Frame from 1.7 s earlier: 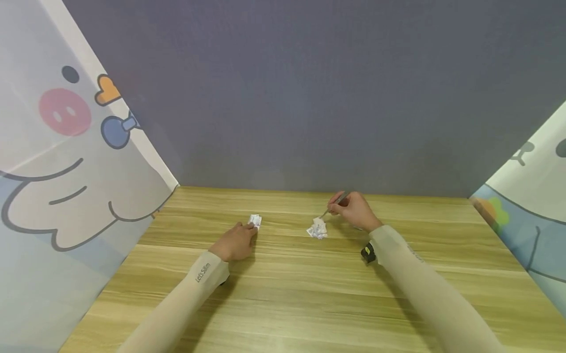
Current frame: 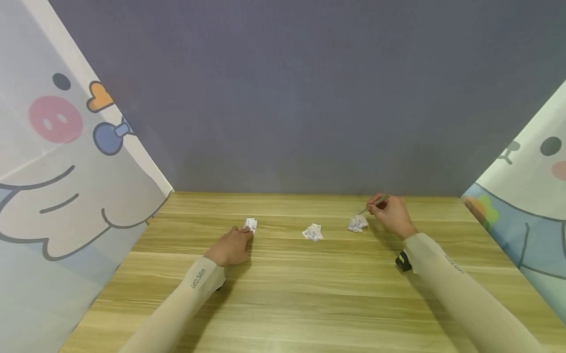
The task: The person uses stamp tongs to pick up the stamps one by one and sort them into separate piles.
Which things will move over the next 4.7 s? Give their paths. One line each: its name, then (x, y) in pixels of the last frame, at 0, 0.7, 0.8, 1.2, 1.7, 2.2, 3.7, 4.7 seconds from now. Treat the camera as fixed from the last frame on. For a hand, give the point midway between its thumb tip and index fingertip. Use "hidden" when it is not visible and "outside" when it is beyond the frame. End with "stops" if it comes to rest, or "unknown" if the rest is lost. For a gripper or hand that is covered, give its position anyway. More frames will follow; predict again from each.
metal stamp tongs: (374, 204) (355, 207) (351, 209) (332, 210) (326, 210) (324, 210) (351, 195) (376, 202)
beige stamp: (315, 230) (315, 230) (315, 230) (315, 230) (315, 230) (312, 232) (331, 216) (355, 222)
right hand: (371, 208) (351, 214) (347, 215) (329, 217) (323, 217) (321, 216) (347, 200) (373, 206)

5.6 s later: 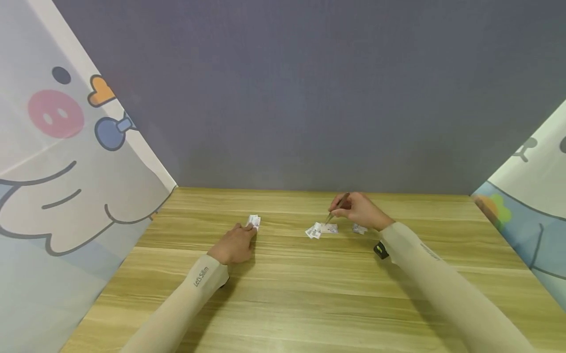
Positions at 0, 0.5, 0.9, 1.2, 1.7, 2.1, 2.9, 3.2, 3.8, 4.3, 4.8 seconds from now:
metal stamp tongs: (336, 208) (333, 206) (332, 206) (332, 207) (336, 199) (358, 179) (372, 178) (371, 180) (373, 181) (386, 189) (381, 204)
beige stamp: (329, 228) (329, 228) (329, 228) (329, 231) (329, 224) (325, 191) (320, 182) (318, 184) (325, 185) (353, 198) (361, 217)
right hand: (333, 215) (330, 214) (329, 215) (328, 215) (334, 203) (350, 178) (364, 175) (363, 179) (364, 180) (380, 191) (378, 208)

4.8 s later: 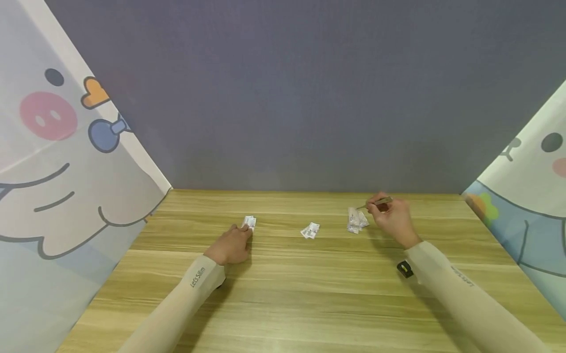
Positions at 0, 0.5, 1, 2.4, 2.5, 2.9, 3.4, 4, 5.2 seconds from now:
metal stamp tongs: (374, 203) (380, 205) (366, 204) (329, 214) (328, 214) (330, 211) (326, 211) (345, 190) (297, 195)
white stamp: (312, 230) (312, 230) (312, 230) (312, 230) (312, 230) (312, 230) (310, 230) (313, 201) (275, 212)
right hand: (372, 207) (379, 208) (364, 208) (324, 219) (323, 218) (327, 215) (322, 216) (337, 194) (290, 199)

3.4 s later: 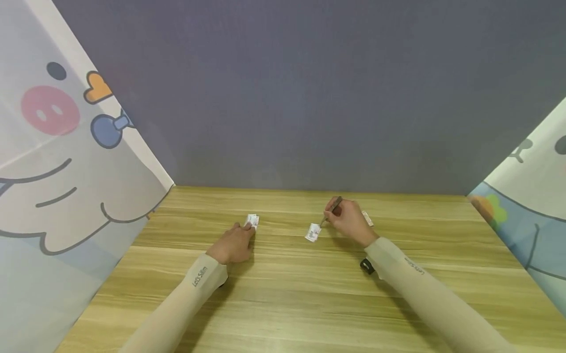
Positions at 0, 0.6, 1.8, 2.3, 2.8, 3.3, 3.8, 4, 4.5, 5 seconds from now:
metal stamp tongs: (331, 211) (351, 190) (302, 195) (274, 203) (268, 207) (283, 202) (327, 208) stops
white stamp: (314, 230) (319, 201) (279, 212) (258, 224) stops
right hand: (326, 216) (343, 195) (294, 199) (267, 207) (261, 211) (277, 204) (323, 211) (329, 214) stops

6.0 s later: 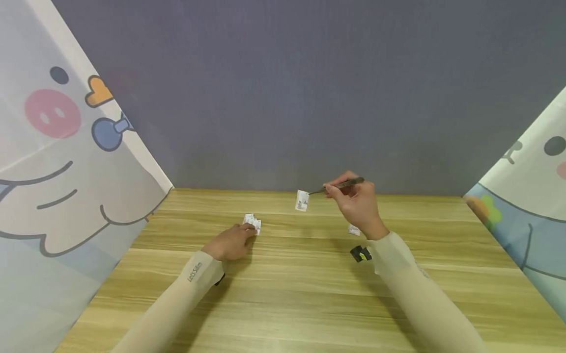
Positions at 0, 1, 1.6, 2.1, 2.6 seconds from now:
metal stamp tongs: (336, 186) (310, 193) (268, 203) (279, 199) (307, 211)
white stamp: (302, 201) (282, 208) (255, 224) stops
right hand: (328, 189) (301, 197) (261, 205) (272, 202) (302, 216)

